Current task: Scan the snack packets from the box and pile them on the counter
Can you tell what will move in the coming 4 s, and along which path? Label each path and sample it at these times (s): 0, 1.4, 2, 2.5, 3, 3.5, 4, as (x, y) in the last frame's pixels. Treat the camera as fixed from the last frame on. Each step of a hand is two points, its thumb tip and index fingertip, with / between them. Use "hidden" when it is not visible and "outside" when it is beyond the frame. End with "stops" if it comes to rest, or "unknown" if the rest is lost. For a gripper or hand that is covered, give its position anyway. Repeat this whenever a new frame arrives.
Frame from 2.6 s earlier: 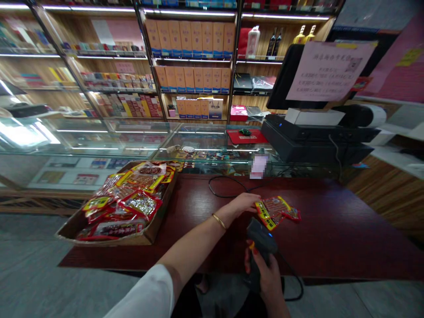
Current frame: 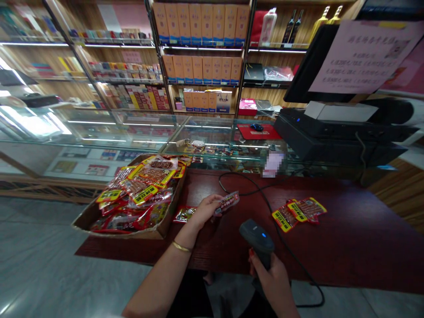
black barcode scanner: (258, 241) (270, 241) (290, 251) (282, 245) (279, 242) (277, 240) (256, 245)
small clear snack packet: (227, 203) (265, 204) (306, 197) (310, 199) stops
small red snack packet: (185, 215) (185, 215) (185, 215) (214, 214) (208, 215) (220, 204) (210, 198)
left hand: (225, 203)/(225, 200) (263, 203)/(264, 199) (301, 220)/(314, 216) (214, 213)/(218, 195) (204, 219)/(206, 210) (216, 207)/(215, 199) (215, 202)/(212, 194)
right hand: (251, 251)/(252, 262) (263, 250)/(259, 258) (278, 257)/(271, 253) (272, 250)/(266, 250) (270, 247)/(266, 244) (267, 244)/(263, 243) (250, 258)/(251, 269)

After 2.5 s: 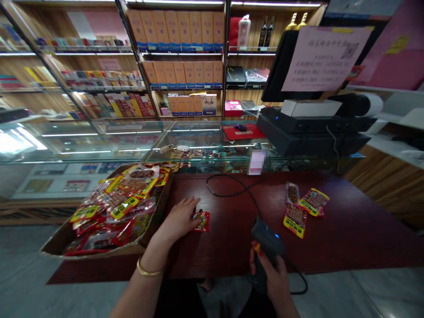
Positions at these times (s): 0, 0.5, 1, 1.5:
black barcode scanner: (267, 243) (263, 240) (262, 239) (243, 247)
small red snack packet: (201, 221) (195, 222) (205, 210) (195, 204)
left hand: (200, 220)/(204, 201) (192, 227)/(193, 217) (202, 213)/(201, 205) (200, 208)/(198, 201)
right hand: (257, 250)/(253, 250) (255, 247)/(253, 244) (252, 245)/(250, 243) (236, 261)/(240, 272)

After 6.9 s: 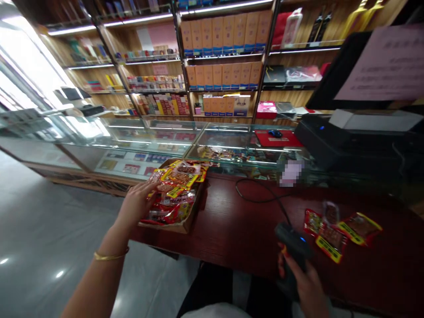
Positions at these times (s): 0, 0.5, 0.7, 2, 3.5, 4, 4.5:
black barcode scanner: (293, 246) (283, 243) (279, 244) (285, 266) (289, 263) (286, 260) (283, 257)
red and yellow snack packet: hidden (199, 193) (227, 208) (247, 215) (315, 215) stops
small clear snack packet: hidden hidden hidden (179, 197) (179, 197) (179, 199) (199, 199)
left hand: (160, 194)/(163, 186) (191, 193)/(193, 193) (228, 202)/(230, 206) (245, 219)/(246, 209) (288, 217)/(285, 211) (169, 202)/(167, 186) (189, 203)/(188, 203)
right hand: (286, 255)/(283, 251) (276, 252)/(272, 254) (273, 252)/(270, 259) (284, 282)/(280, 275) (287, 280)/(283, 272) unknown

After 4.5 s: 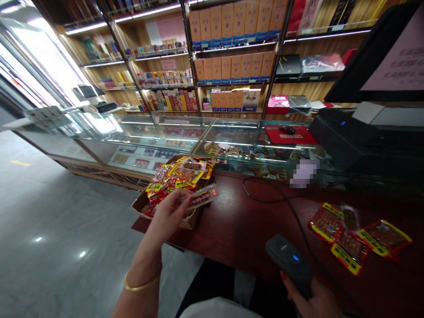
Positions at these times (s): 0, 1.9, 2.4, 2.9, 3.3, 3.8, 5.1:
black barcode scanner: (290, 261) hidden hidden (291, 265) (287, 268) (286, 274) (293, 277)
small clear snack packet: (202, 196) (328, 229) stops
small clear snack packet: hidden hidden (193, 168) (202, 170) (244, 216) (241, 217) (336, 233)
left hand: (192, 200)/(191, 201) (229, 195)/(232, 195) (187, 173)/(197, 161) (196, 171)/(199, 172) (245, 213)/(248, 219) (242, 213)/(244, 217) (179, 188)/(181, 178)

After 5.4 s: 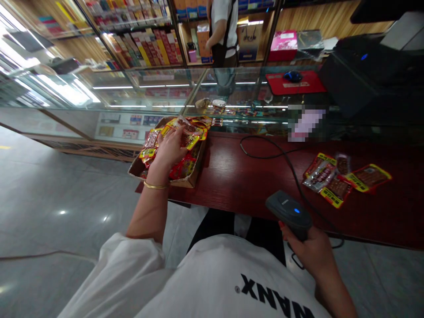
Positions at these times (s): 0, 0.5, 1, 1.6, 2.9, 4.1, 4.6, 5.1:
black barcode scanner: (289, 212) (282, 205) (286, 207) (289, 208) (322, 217) (282, 201) (279, 206) (275, 212)
red and yellow snack packet: (185, 133) (237, 164) (246, 174) (247, 175) (380, 194) stops
red and yellow snack packet: hidden hidden hidden hidden hidden (179, 146) (232, 163) (235, 171)
left hand: (185, 149)/(186, 127) (233, 162)/(238, 163) (242, 180)/(250, 165) (241, 180)/(249, 166) (330, 186)/(336, 158) (175, 153)/(176, 145) (229, 169)/(234, 165) (233, 176)/(238, 174)
right hand: (282, 224)/(281, 222) (278, 217)/(275, 211) (283, 217)/(280, 212) (287, 218)/(284, 212) (311, 222)/(303, 227) (278, 210)/(278, 218) (276, 216)/(274, 213) (275, 222)/(270, 212)

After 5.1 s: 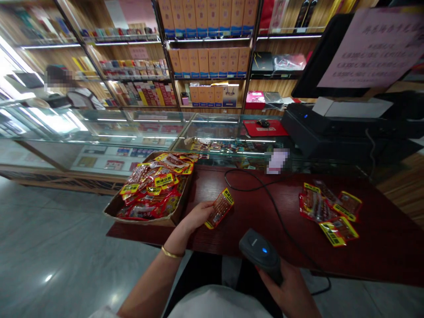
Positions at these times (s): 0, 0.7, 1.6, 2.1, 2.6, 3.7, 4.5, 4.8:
black barcode scanner: (260, 253) (292, 255) (262, 242) hidden hidden (263, 245) (268, 240) (284, 247)
red and yellow snack packet: (219, 208) (284, 209) (299, 212) stops
red and yellow snack packet: hidden hidden hidden hidden (160, 182) (213, 208) (227, 211) (283, 204)
left hand: (219, 213)/(224, 211) (282, 210)/(286, 210) (155, 197)/(153, 185) (151, 191)/(152, 192) (138, 179)/(136, 179) (207, 217)/(210, 197) (220, 219)/(220, 192) (278, 214)/(274, 191)
right hand: (261, 266)/(256, 253) (283, 267)/(283, 275) (261, 255)/(260, 258) unknown

